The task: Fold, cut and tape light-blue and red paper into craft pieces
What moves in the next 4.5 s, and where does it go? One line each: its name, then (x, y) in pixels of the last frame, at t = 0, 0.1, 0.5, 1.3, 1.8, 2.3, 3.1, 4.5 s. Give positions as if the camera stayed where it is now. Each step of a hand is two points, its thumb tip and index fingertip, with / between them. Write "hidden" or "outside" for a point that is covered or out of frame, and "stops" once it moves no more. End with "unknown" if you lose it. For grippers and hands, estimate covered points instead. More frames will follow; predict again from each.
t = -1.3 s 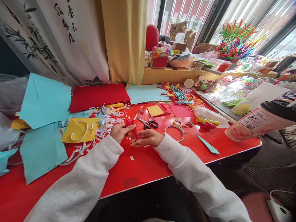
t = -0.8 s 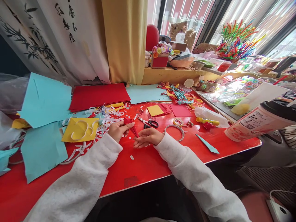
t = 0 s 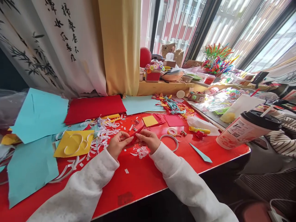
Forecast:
folded red paper piece: (136, 134) (135, 138) (138, 136) (132, 142) (131, 142) (132, 143) (130, 144) (139, 147)
left hand: (133, 137)/(129, 137) (134, 137)/(133, 137) (136, 141)/(135, 145) (130, 135)/(130, 136) (127, 132)/(128, 133) (115, 129)/(119, 129) (125, 135)/(127, 139) (134, 148)/(133, 146)
right hand: (137, 134)/(139, 136) (136, 134)/(140, 139) (137, 134)/(135, 138) (131, 146)/(132, 149) (132, 148)/(131, 149) (132, 148)/(132, 149) (132, 150)/(130, 152) (136, 151)/(137, 151)

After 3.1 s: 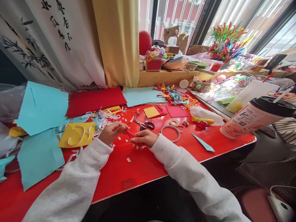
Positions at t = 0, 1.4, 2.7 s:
folded red paper piece: (131, 135) (139, 137) (177, 187)
left hand: (125, 126)/(127, 130) (134, 138)/(134, 136) (184, 177)/(181, 180)
right hand: (132, 140)/(130, 142) (137, 141)/(138, 141) (180, 197)/(171, 198)

